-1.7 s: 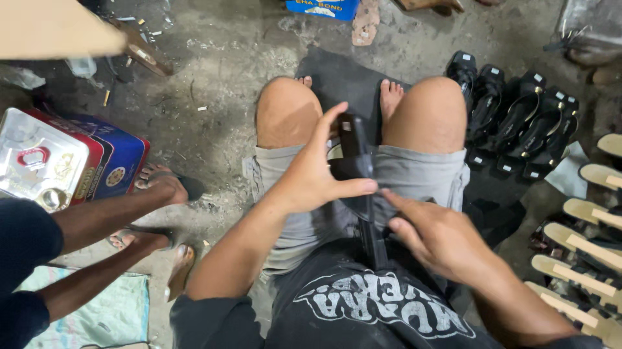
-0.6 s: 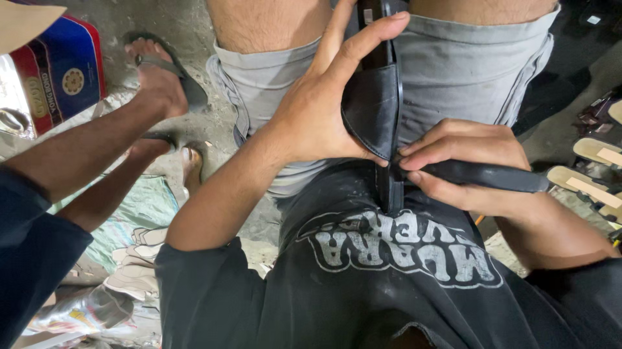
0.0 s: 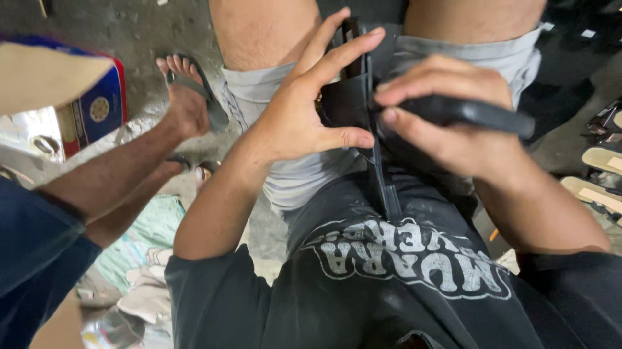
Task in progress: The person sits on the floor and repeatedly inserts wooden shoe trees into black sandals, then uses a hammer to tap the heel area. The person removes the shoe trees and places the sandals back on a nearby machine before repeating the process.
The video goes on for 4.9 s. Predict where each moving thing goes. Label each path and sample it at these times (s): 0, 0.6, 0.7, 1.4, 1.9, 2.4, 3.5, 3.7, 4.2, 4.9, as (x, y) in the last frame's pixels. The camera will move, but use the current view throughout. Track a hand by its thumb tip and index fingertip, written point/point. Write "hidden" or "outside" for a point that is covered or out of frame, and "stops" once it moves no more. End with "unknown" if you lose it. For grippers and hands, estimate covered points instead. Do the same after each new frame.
black sandal with gold ornament: (362, 114) (362, 103) (366, 104) (362, 126) (366, 129) (385, 142) (365, 153) (369, 155) (369, 155) (375, 139)
black-handled hammer: (452, 111) (465, 124) (479, 124) (475, 117) (484, 107) (514, 121) (453, 187) (456, 185) (464, 191) (451, 178)
left hand: (370, 151)/(367, 46) (374, 129)/(361, 38) (380, 136)/(374, 47) (384, 121)/(379, 59) (384, 117)/(389, 67) (412, 135)/(417, 86) (382, 183)/(401, 143) (383, 183)/(404, 148) (389, 194)/(403, 130) (381, 183)/(391, 119)
right hand: (393, 116)/(390, 101) (407, 129)/(406, 115) (418, 139)/(410, 124) (412, 124)/(412, 110) (418, 120)/(421, 105) (450, 149)/(447, 132) (410, 186)/(407, 178) (412, 185)/(409, 176) (421, 197)/(411, 185) (413, 186)/(408, 176)

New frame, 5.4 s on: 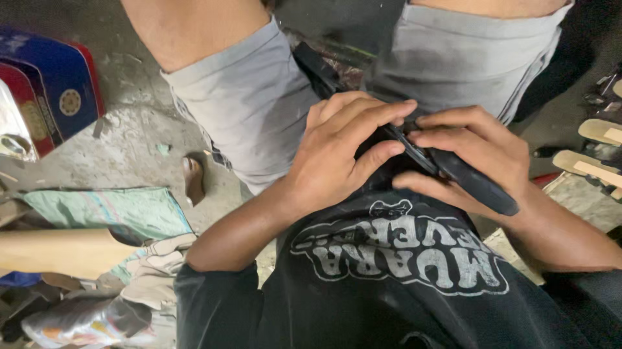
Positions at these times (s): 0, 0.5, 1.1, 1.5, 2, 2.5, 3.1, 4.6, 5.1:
black sandal with gold ornament: (379, 131) (361, 111) (367, 118) (356, 137) (358, 140) (342, 119) (457, 40) hidden hidden
black-handled hammer: (459, 173) (464, 182) (463, 129) (444, 148) (478, 133) (439, 157) (463, 147) stops
left hand: (396, 156)/(402, 100) (381, 174)/(361, 62) (355, 143)/(313, 31) (351, 153)/(323, 64) (352, 159)/(329, 59) (353, 148)/(307, 34) outside outside outside
right hand: (407, 181)/(421, 137) (412, 186)/(414, 169) (403, 142)/(400, 129) (395, 157)/(396, 143) (418, 159)/(409, 144) (444, 164)/(427, 119) (564, 80)/(543, 59) unknown

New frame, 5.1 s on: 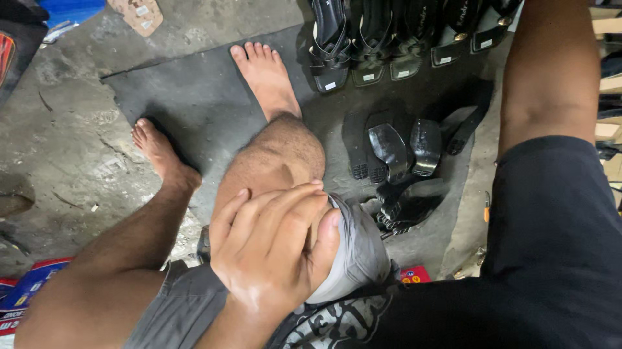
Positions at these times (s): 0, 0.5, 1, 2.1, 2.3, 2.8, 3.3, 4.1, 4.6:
black heeled rubber outsole: hidden hidden (404, 216) outside hidden hidden hidden outside hidden
left hand: (331, 207)/(318, 202) (332, 224)/(315, 218) (252, 276)/(247, 266) outside outside unknown

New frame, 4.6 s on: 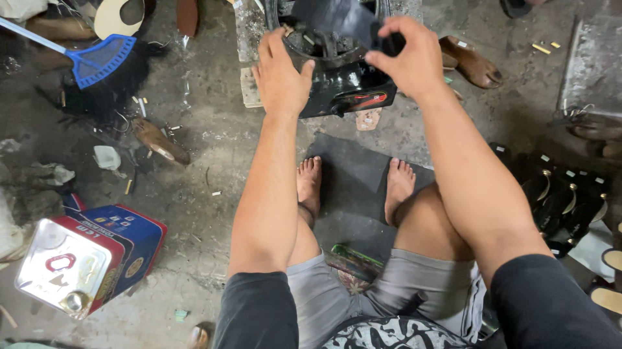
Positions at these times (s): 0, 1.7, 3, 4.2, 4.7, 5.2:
black heeled rubber outsole: (342, 21) (377, 58) (407, 220) stops
left hand: (309, 65)/(283, 33) (331, 93)/(319, 81) (461, 262)/(480, 264) (352, 145)/(334, 109) (347, 147)/(328, 118) (325, 106)/(275, 77)

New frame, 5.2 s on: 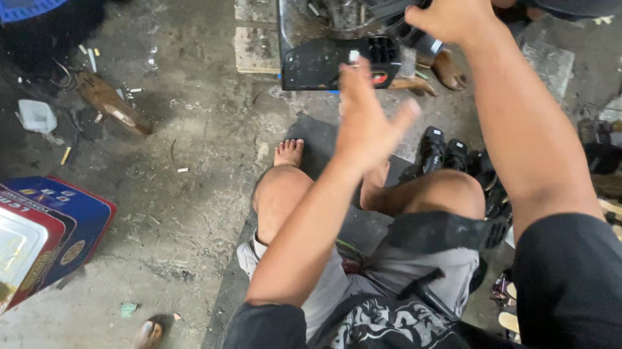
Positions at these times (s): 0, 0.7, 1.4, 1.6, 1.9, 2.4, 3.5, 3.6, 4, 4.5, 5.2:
black heeled rubber outsole: (447, 233) (453, 222) (427, 296) (413, 295) (412, 290) (411, 295) (425, 251) (424, 252) (428, 253) (413, 255) (399, 262)
black strappy sandal upper with tan underside: hidden (441, 260) (412, 277) (403, 286) (399, 291) (399, 295) (418, 231) (416, 231) (419, 236) (411, 244) (422, 239)
left hand: (407, 106)/(356, 62) (436, 211)/(439, 180) (388, 260)/(409, 228) (382, 273)/(413, 236) (384, 280)/(415, 238) (419, 278)/(420, 238) (405, 296)/(398, 285) (403, 286)/(393, 295) (405, 291)/(395, 296) (405, 273)/(399, 240) (420, 252)/(421, 234)

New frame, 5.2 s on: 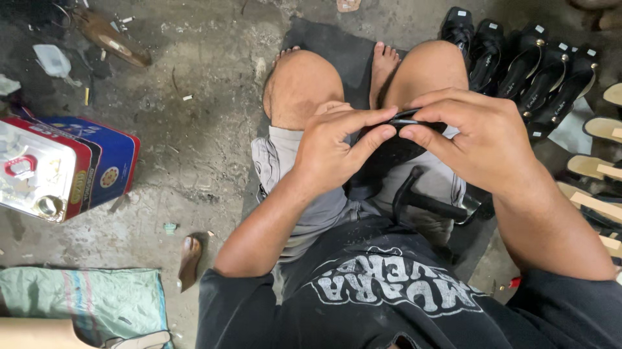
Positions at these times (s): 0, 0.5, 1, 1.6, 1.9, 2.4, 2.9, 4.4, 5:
black heeled rubber outsole: (384, 155) (386, 146) (392, 151) (384, 131) (388, 122) (397, 103) (400, 102) (397, 109) (404, 115)
black strappy sandal upper with tan underside: (394, 116) (401, 101) (398, 117) (367, 159) (380, 140) (403, 113) (406, 113) (398, 118) (404, 121)
left hand: (391, 132)/(392, 110) (375, 114)/(375, 102) (392, 129)/(386, 115) (275, 98)/(269, 73) (337, 107)/(321, 89) (417, 110)/(418, 94) (425, 109)/(425, 94) (440, 127)/(433, 119) (428, 122)/(421, 113)
right hand: (403, 132)/(413, 109) (429, 119)/(434, 107) (417, 130)/(417, 113) (453, 187)/(455, 132) (440, 139)/(456, 107) (457, 117)/(465, 91) (457, 118)/(467, 97) (445, 138)/(450, 115) (467, 136)/(464, 114)

